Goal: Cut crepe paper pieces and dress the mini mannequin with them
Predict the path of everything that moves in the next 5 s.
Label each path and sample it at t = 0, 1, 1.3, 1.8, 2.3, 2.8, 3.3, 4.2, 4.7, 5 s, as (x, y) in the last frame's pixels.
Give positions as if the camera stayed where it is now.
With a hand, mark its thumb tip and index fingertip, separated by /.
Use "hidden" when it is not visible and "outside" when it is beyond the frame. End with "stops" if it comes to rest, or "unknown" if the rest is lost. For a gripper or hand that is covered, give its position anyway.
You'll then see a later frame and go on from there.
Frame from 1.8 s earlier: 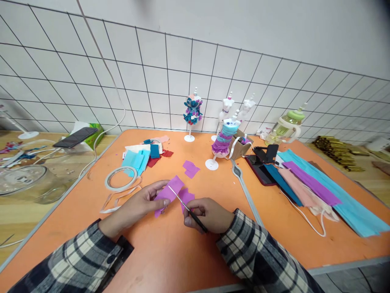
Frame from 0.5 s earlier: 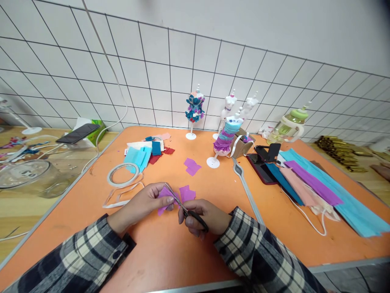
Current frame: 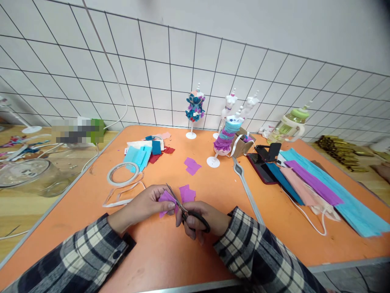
black-handled scissors: (185, 211) (183, 213) (183, 213) (185, 207) (190, 192) (196, 185) (197, 189) (192, 197) (189, 203) (190, 204)
purple crepe paper strip: (166, 200) (166, 205) (166, 206) (169, 209) (163, 185) (163, 187) (169, 188) stops
purple crepe paper strip: (187, 194) (187, 194) (187, 194) (187, 194) (187, 194) (188, 195) (182, 201) (159, 183) (161, 191) (161, 190)
left hand: (175, 205)/(172, 207) (176, 211)/(170, 216) (177, 212)/(172, 214) (179, 211)/(177, 215) (170, 191)/(171, 171) (164, 181)/(156, 160) (182, 210)/(190, 198) (160, 177)/(166, 177) (170, 183)/(171, 186) (171, 185)/(171, 182)
right hand: (186, 222)/(180, 225) (180, 226)/(180, 226) (178, 227)/(179, 226) (180, 217)/(179, 220) (198, 204)/(189, 192) (197, 196)/(193, 187) (186, 202)/(191, 190) (189, 204)/(185, 206) (188, 213)/(183, 218) (188, 216)/(183, 220)

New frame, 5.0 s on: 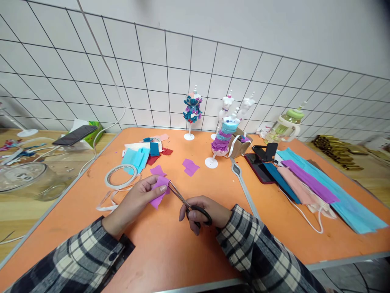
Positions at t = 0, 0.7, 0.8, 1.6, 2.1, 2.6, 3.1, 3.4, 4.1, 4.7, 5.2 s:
purple crepe paper strip: (159, 191) (159, 192) (156, 191) (164, 202) (171, 193) (169, 195) (168, 198) stops
left hand: (169, 187)/(169, 184) (169, 184)/(164, 188) (167, 183)/(160, 188) (175, 198)/(168, 197) (174, 192)/(169, 203) (174, 193)/(163, 202) (174, 198)/(162, 204) (174, 201)/(160, 206) (174, 203)/(162, 208) stops
right hand: (186, 217)/(181, 221) (187, 214)/(182, 218) (186, 216)/(182, 220) (186, 216)/(176, 218) (191, 208)/(179, 214) (193, 207)/(182, 211) (192, 208)/(181, 214) (192, 209)/(179, 216) (191, 210)/(177, 216) (190, 211)/(175, 216) (188, 213)/(175, 216)

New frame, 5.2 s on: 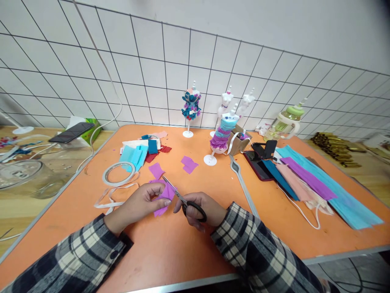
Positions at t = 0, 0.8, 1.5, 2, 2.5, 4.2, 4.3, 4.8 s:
black-handled scissors: (183, 201) (184, 198) (184, 199) (183, 200) (192, 187) (200, 186) (201, 185) (214, 199)
purple crepe paper strip: (165, 198) (165, 195) (164, 197) (164, 197) (165, 198) (160, 187) stops
white tape roll: (119, 173) (119, 173) (119, 173) (119, 173) (119, 173) hidden (135, 165) (179, 191)
right hand: (185, 210)/(172, 213) (189, 205)/(175, 212) (187, 206)/(175, 210) (186, 211)/(175, 213) (187, 200)/(184, 189) (207, 189)/(200, 187) (209, 184)/(203, 184) (188, 193)/(190, 177)

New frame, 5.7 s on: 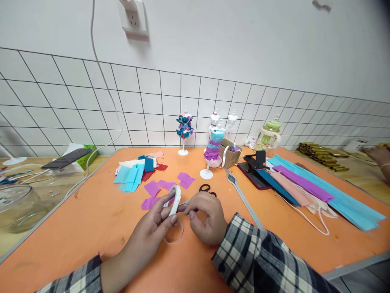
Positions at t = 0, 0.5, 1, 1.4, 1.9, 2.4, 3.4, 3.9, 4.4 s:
white tape roll: (174, 201) (174, 206) (174, 207) (172, 206) (171, 201) (169, 208) hidden hidden (104, 210)
left hand: (177, 213)/(176, 191) (178, 217)/(181, 199) (171, 214)/(176, 206) (170, 212)/(175, 206) (166, 215)/(182, 205) (169, 220)/(183, 217) unknown
right hand: (188, 212)/(184, 215) (182, 209)/(180, 209) (192, 199)/(185, 200) (188, 204)/(184, 192) (186, 207)/(184, 208) (190, 221)/(190, 224) (210, 186)/(206, 178) (209, 187)/(207, 187) (210, 186)/(209, 186)

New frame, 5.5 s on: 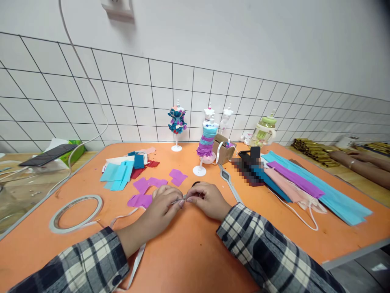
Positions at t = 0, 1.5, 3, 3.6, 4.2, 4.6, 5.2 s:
black-handled scissors: (193, 190) (193, 190) (196, 183) (203, 191) stops
dark teal crepe paper piece: (139, 161) (139, 161) (139, 161) (155, 190) (150, 241) (111, 209) (165, 200)
left hand: (182, 200)/(182, 208) (185, 213)/(192, 205) (143, 159)/(140, 159) (130, 203)/(153, 194) (137, 241)/(140, 246) (124, 217)/(132, 203) (165, 198)/(160, 198)
right hand: (189, 196)/(188, 198) (204, 193)/(202, 194) (203, 193)/(204, 187) (210, 195)/(208, 194) (206, 185)/(207, 182) (174, 208)/(174, 201) (163, 219)/(172, 193)

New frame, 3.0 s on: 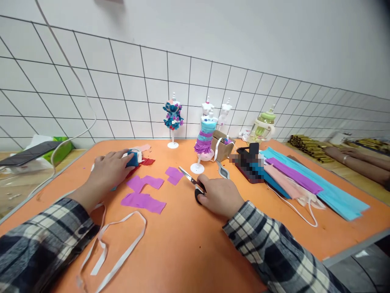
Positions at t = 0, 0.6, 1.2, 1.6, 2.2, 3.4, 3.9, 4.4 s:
black-handled scissors: (194, 181) (201, 190) (202, 193) (202, 193) (202, 193) (202, 193) (202, 192) (199, 191)
dark teal crepe paper piece: (132, 159) (148, 191) (145, 246) (100, 214) (162, 201) (161, 243) (150, 213) (135, 229)
left hand: (136, 157)/(134, 157) (121, 207)/(147, 195) (130, 246)/(134, 252) (114, 222)/(123, 206) (161, 199)/(156, 199) (160, 228)/(170, 226) (158, 208)/(156, 217) (132, 224)/(129, 225)
right hand: (201, 192)/(202, 186) (208, 194)/(206, 193) (205, 184)/(205, 181) (170, 210)/(170, 202) (158, 223)/(168, 194) (180, 198)/(178, 209) (207, 194)/(207, 187) (208, 195)/(206, 194)

